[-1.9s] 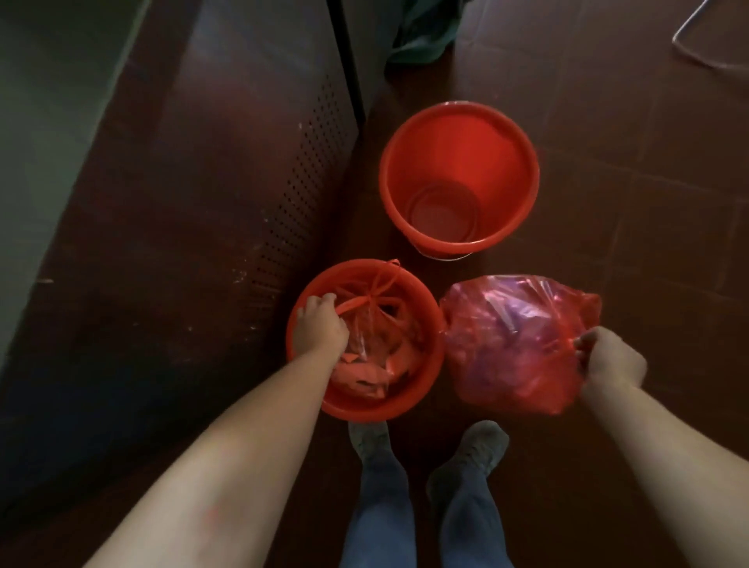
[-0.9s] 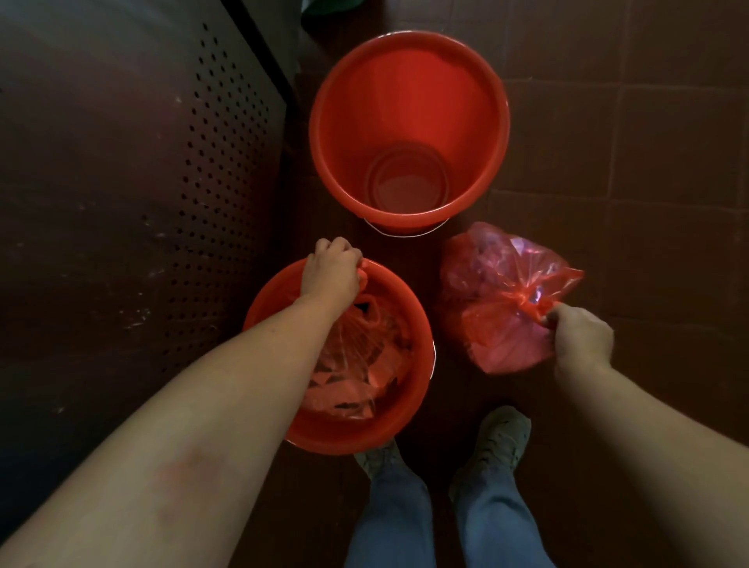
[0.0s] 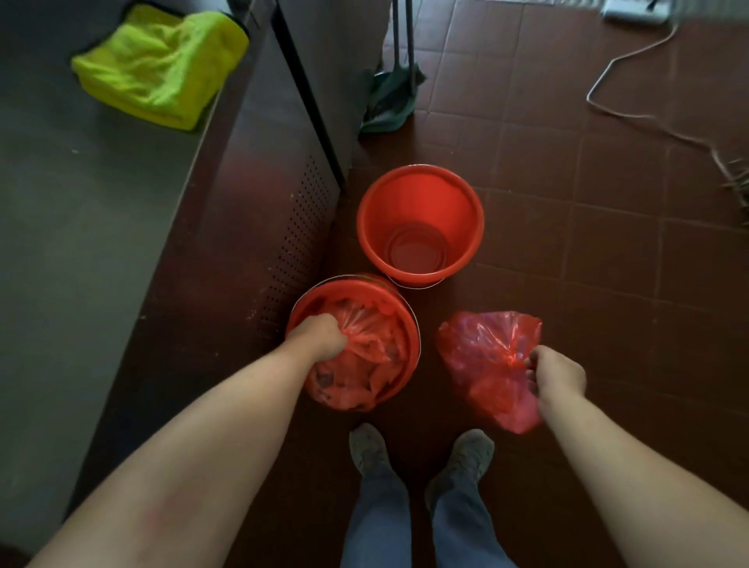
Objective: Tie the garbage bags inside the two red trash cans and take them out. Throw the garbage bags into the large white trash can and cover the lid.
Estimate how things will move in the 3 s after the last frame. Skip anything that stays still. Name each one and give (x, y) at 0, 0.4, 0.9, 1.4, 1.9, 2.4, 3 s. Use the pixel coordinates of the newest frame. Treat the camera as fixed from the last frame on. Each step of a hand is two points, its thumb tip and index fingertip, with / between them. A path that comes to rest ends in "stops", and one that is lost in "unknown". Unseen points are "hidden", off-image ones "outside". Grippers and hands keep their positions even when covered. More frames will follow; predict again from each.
red garbage bag with orange scraps: (355, 357) (354, 339) (447, 381) outside outside hidden hidden
pinkish-red garbage bag: (491, 364) (504, 344) (707, 330) outside hidden hidden hidden
left hand: (343, 337)/(330, 337) (351, 298)/(334, 293) (459, 254)/(437, 275) outside unknown
right hand: (532, 356)/(525, 356) (561, 338)/(553, 336) outside unknown

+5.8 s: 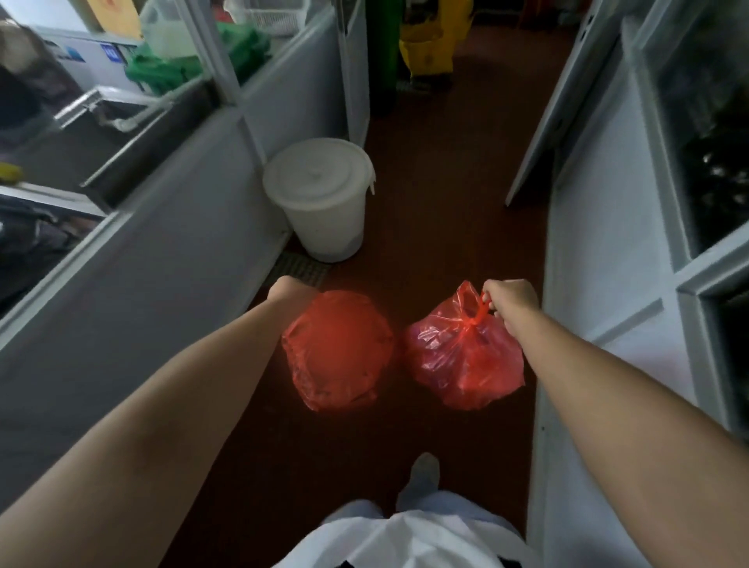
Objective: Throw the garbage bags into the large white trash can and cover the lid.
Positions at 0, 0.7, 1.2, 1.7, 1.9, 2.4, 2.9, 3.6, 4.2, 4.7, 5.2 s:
red garbage bag with orange scraps: (338, 350) (378, 243) (394, 196) (400, 204) (393, 212) (382, 232) (388, 251) (390, 244) stops
pinkish-red garbage bag: (466, 354) (475, 192) (455, 150) (427, 140) (415, 147) (401, 180) (401, 201) stops
left hand: (319, 295)/(315, 299) (373, 177)/(366, 186) (384, 146)/(384, 158) (381, 153)/(383, 156) (380, 171)/(383, 171) (379, 206)/(383, 205) (385, 226)/(388, 227) (390, 208)/(378, 213) (349, 159)/(338, 162) (323, 167)/(311, 170) (321, 172)/(310, 174)
right hand: (485, 294)/(479, 300) (490, 148)/(487, 152) (460, 114)/(461, 122) (430, 104)/(433, 112) (420, 115)/(423, 122) (406, 162)/(411, 163) (409, 188)/(411, 188) (405, 182)/(404, 183) (372, 145)/(368, 145) (355, 156)/(349, 154) (362, 151)/(357, 150)

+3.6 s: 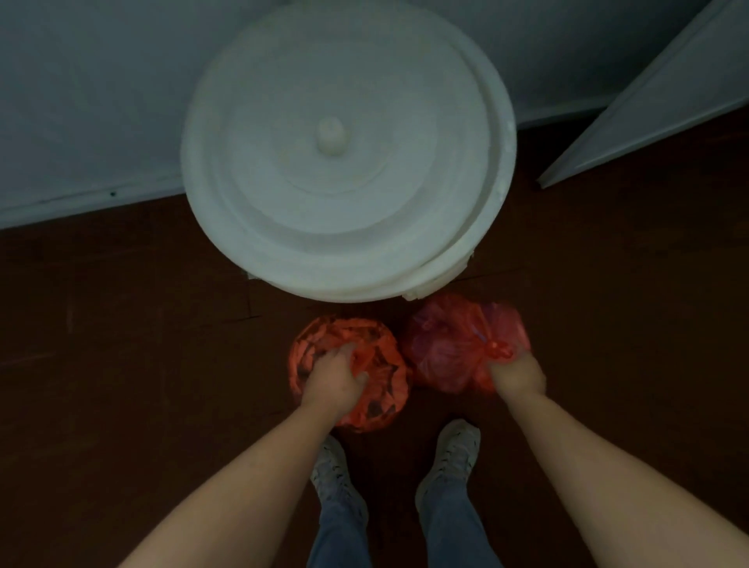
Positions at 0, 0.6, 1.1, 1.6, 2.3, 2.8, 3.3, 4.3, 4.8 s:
pinkish-red garbage bag: (463, 344) (461, 342) (461, 342) (461, 342) (461, 342) (461, 342) (467, 343) outside (343, 121)
round white trash can lid: (337, 143) (337, 143) (336, 158) (322, 162) (229, 257) (229, 266) (223, 275) outside outside
left hand: (365, 373)/(351, 342) (361, 209)/(345, 181) (353, 141)/(335, 115) (341, 144)/(327, 123) (261, 238)/(238, 225) (251, 257)/(224, 246) (245, 262)/(219, 247) outside outside
right hand: (490, 357)/(497, 348) (495, 235)/(506, 216) (439, 201)/(443, 178) (475, 207)/(478, 187) (501, 314)/(544, 295) (487, 342)/(497, 336) (532, 341)/(526, 338) unknown

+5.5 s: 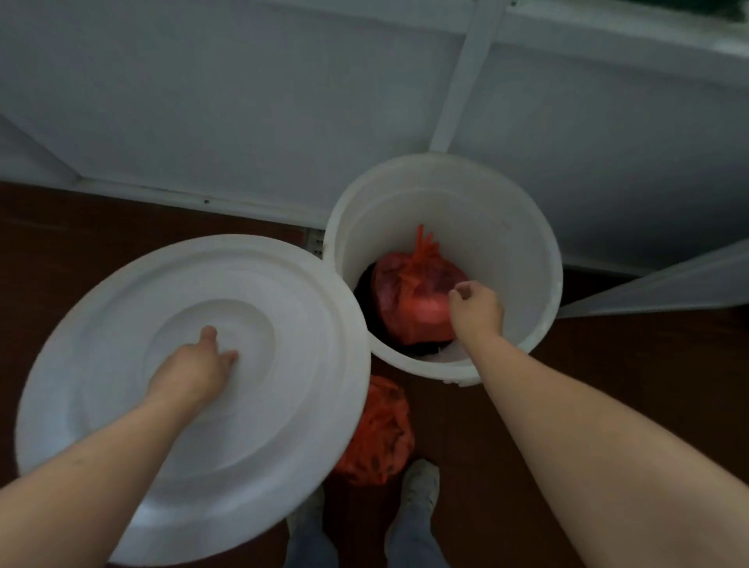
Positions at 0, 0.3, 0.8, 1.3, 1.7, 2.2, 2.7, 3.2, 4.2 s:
red garbage bag with orange scraps: (376, 431) (376, 431) (376, 431) (376, 431) (376, 431) (364, 422) (362, 423) (352, 442) (214, 389)
round white trash can lid: (201, 384) (164, 432) (127, 526) (197, 529) (207, 514) (217, 501) (210, 506) (176, 521) outside
left hand: (228, 350)/(206, 339) (192, 392)/(168, 384) (150, 492)/(126, 495) (215, 501)/(197, 496) (226, 490)/(207, 482) (237, 481)/(219, 474) (231, 485)/(214, 476) (198, 489)/(181, 470) outside
right hand: (454, 290)/(453, 288) (389, 300)/(389, 294) (326, 419)/(333, 392) (374, 453)/(369, 433) (372, 494)/(362, 462) (375, 493)/(369, 482) (380, 491)/(379, 485) (358, 456)/(357, 455) (222, 196)/(222, 192)

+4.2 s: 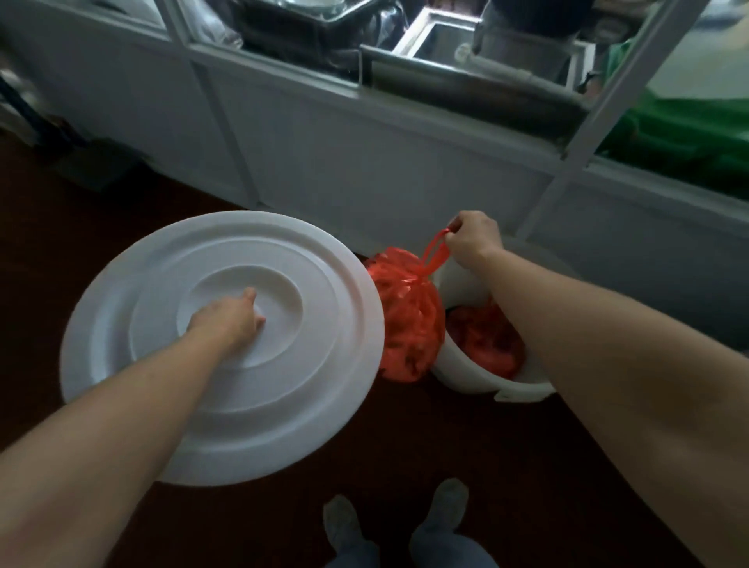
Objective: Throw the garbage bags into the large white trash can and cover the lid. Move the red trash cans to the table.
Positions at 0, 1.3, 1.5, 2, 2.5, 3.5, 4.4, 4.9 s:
red garbage bag with orange scraps: (405, 314) (579, 317) (592, 314) hidden hidden hidden hidden hidden
round white trash can lid: (228, 334) (432, 286) (451, 282) (482, 279) (510, 303) stops
left hand: (260, 311)/(250, 302) (457, 274)/(446, 265) (476, 270)/(466, 259) (505, 269)/(497, 259) (526, 298)/(517, 286) (524, 306)/(515, 294) (523, 280)/(507, 272) (445, 259)/(432, 260)
right hand: (455, 232)/(449, 231) (620, 266)/(611, 271) (631, 268)/(622, 274) (609, 275)/(604, 279) (595, 313)/(589, 312) (576, 328)/(572, 326) (591, 294)/(584, 291) (489, 272)/(483, 274)

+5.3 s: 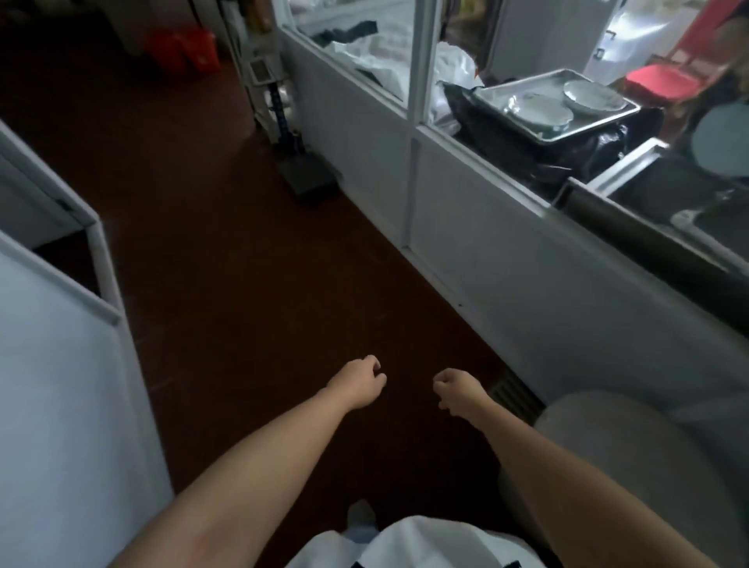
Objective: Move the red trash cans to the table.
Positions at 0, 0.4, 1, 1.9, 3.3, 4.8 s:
left hand: (384, 374)/(378, 366) (282, 313)/(279, 310) (194, 227)/(194, 234) (108, 115)/(109, 123) (72, 18)/(75, 23) outside
right hand: (435, 383)/(434, 381) (343, 304)/(341, 308) (268, 208)/(267, 210) (168, 109)/(170, 113) (121, 13)/(124, 18) outside

